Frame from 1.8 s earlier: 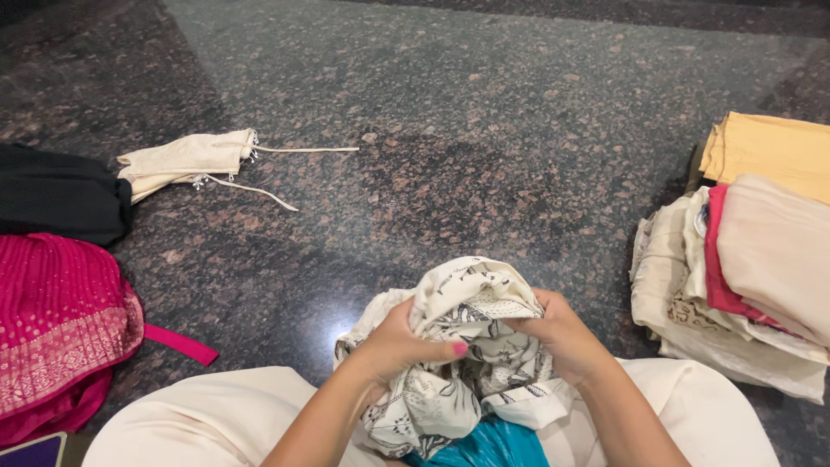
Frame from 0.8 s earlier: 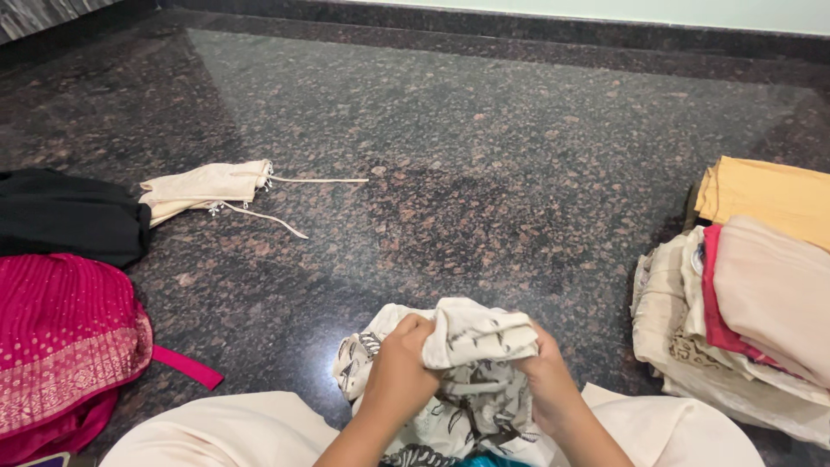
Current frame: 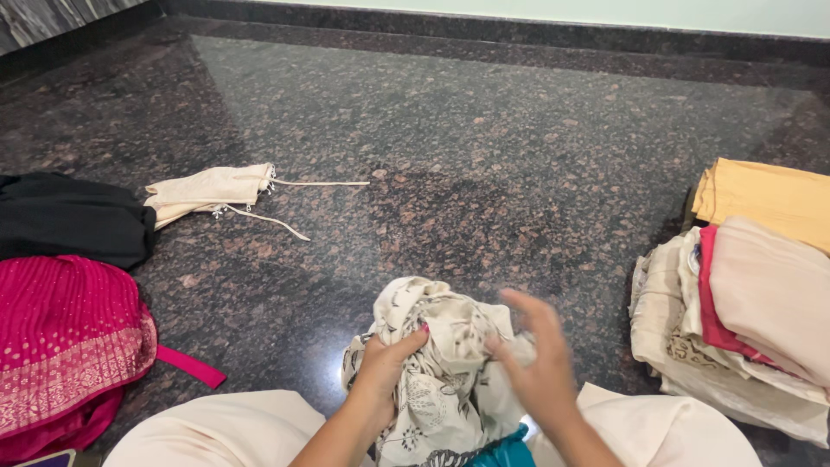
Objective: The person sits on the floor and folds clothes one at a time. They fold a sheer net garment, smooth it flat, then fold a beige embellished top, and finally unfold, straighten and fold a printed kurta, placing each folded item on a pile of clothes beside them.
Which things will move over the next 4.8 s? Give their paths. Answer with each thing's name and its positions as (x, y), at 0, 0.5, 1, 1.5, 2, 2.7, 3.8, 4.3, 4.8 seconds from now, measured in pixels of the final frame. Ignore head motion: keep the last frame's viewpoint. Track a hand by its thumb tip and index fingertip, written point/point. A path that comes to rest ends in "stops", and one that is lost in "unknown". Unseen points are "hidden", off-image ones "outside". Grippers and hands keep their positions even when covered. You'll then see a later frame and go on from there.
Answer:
cream kurta with black leaf print: (438, 370) (442, 352) (414, 353) (418, 336) (423, 333) (427, 340) (427, 225) (421, 309) (424, 316)
left hand: (427, 332)/(428, 319) (366, 303)/(369, 299) (376, 318)/(359, 293) (339, 292)/(345, 288) (315, 286)/(288, 267) (404, 362)/(394, 336) (451, 150)/(451, 105) (412, 308)/(400, 298) (436, 369)/(425, 350)
right hand: (487, 343)/(505, 300) (586, 304)/(574, 306) (540, 324)/(550, 302) (540, 319)/(526, 322) (581, 302)/(592, 283) (475, 375)/(458, 351) (484, 227)/(506, 181) (495, 294)/(485, 303) (507, 320)/(498, 323)

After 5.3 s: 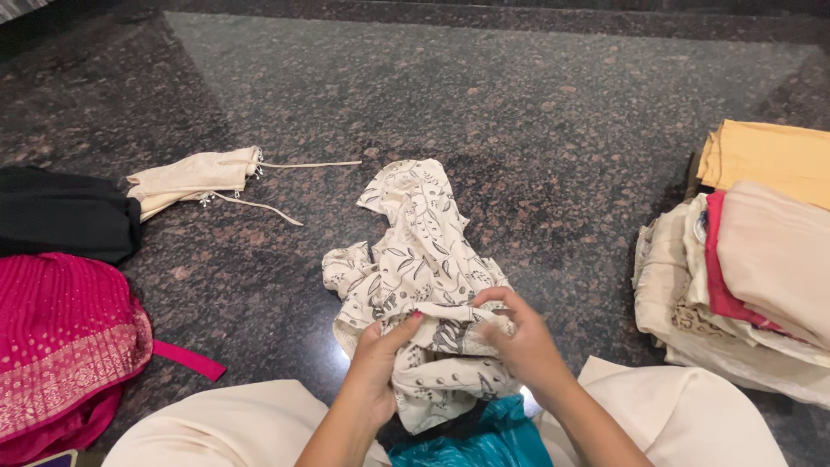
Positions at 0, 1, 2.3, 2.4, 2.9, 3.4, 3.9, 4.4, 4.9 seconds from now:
cream kurta with black leaf print: (421, 296) (427, 300) (424, 301) (423, 299) (442, 314) (439, 303) (445, 304) (438, 299) (454, 294)
left hand: (419, 316)/(425, 305) (429, 339)/(432, 316) (436, 357)/(422, 308) (439, 356)/(420, 312) (393, 321)/(394, 308) (339, 304)/(318, 271) (373, 316)/(351, 284) (440, 343)/(421, 290) (436, 352)/(429, 318)
right hand: (482, 323)/(477, 307) (474, 348)/(473, 319) (489, 317)/(486, 314) (476, 329)/(484, 322) (613, 267)/(594, 267) (676, 271)/(669, 250) (621, 290)/(645, 259) (473, 340)/(475, 297) (576, 252)/(570, 244)

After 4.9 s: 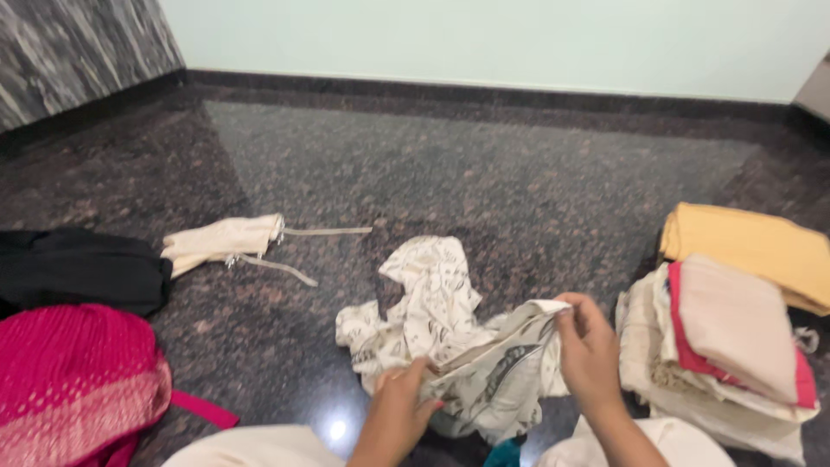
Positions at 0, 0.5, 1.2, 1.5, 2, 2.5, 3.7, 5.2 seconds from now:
cream kurta with black leaf print: (454, 348) (528, 239) (482, 105) (469, 62) (496, 121) (449, 151) (415, 121) (430, 307)
left hand: (438, 405)/(432, 371) (399, 228)/(405, 203) outside outside outside (176, 52)/(199, 33) outside (341, 334)/(330, 317)
right hand: (558, 311)/(553, 305) (614, 89)/(614, 90) outside outside outside outside/(691, 5) outside (509, 366)/(513, 368)

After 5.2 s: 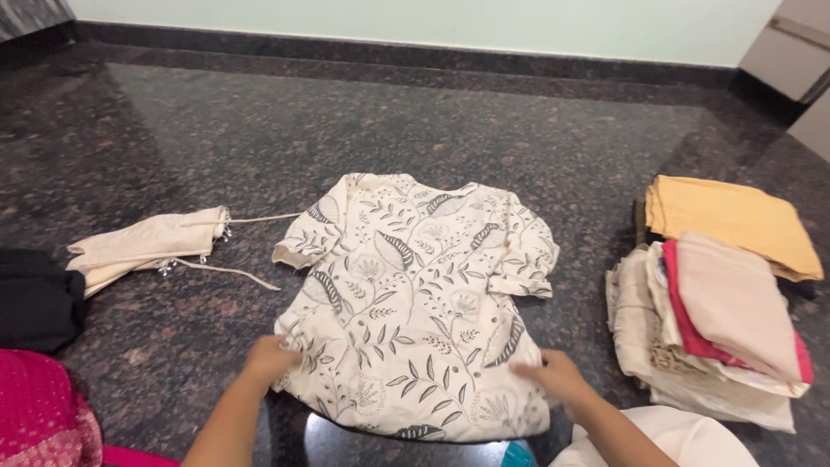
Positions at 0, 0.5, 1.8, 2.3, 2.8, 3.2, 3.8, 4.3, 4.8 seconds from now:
cream kurta with black leaf print: (415, 305) (375, 326) (374, 294) (379, 291) (376, 282) (386, 135) (422, 67) (398, 197) (404, 316)
left hand: (317, 346)/(301, 325) (234, 320)/(148, 297) (316, 419)/(318, 398) (281, 395)/(285, 391) (202, 309)/(207, 314) outside outside (179, 248)/(167, 200) (228, 388)/(226, 380)
right hand: (505, 361)/(506, 360) (442, 432)/(433, 431) (561, 259)/(574, 236) (526, 298)/(518, 289) (580, 238)/(566, 248) outside outside (714, 232)/(704, 225) (643, 367)/(633, 335)

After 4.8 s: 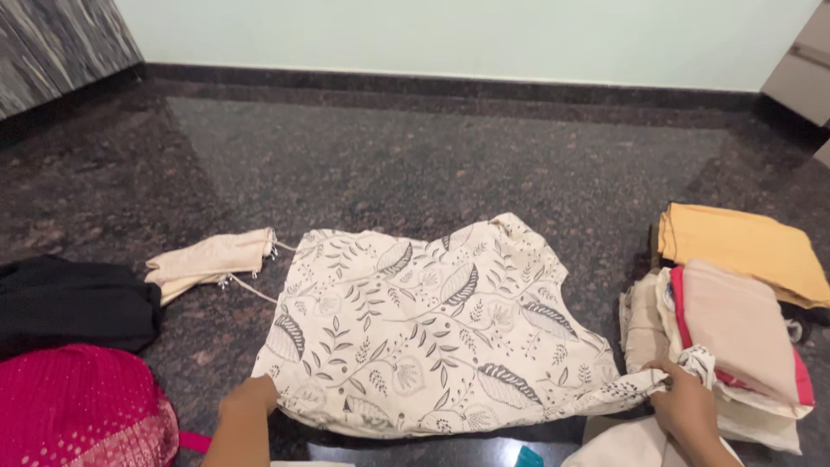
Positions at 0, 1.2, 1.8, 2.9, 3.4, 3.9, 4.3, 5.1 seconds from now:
cream kurta with black leaf print: (428, 331) (434, 316) (430, 341) (417, 342) (406, 347) (416, 330) (417, 321) (415, 338)
left hand: (275, 390)/(273, 383) (283, 376)/(254, 362) (312, 372)/(310, 348) (331, 374)/(324, 338) (355, 450)/(380, 392) (528, 325)/(509, 313) (539, 294)/(531, 294) (542, 392)/(543, 352)
right hand: (652, 385)/(643, 355) (592, 374)/(599, 350) (544, 356)/(519, 335) (586, 347)/(583, 336) (610, 404)/(621, 394) (601, 418)/(600, 407) (600, 431)/(608, 434) (546, 391)/(546, 375)

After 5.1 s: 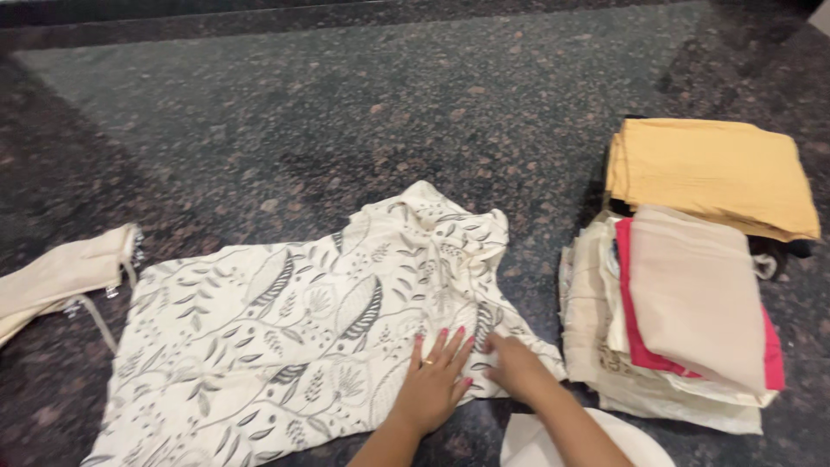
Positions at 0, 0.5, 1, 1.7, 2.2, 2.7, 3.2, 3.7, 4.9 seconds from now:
cream kurta with black leaf print: (324, 335) (342, 329) (347, 328) (345, 327) (348, 330) (327, 331) (321, 306) (351, 311) (330, 336)
left hand: (473, 379)/(472, 331) outside/(245, 413) (231, 443)/(235, 386) (181, 424)/(183, 391) (226, 457)/(225, 394) (284, 367)/(279, 342) (478, 253)/(483, 199) (453, 202)/(455, 184) (346, 364)/(316, 361)
right hand: (486, 365)/(487, 346) (499, 364)/(499, 325) (391, 410)/(380, 356) (398, 414)/(377, 349) (393, 414)/(374, 348) (447, 362)/(442, 339) (447, 377)/(441, 339) (445, 374)/(447, 322) (465, 363)/(467, 324)

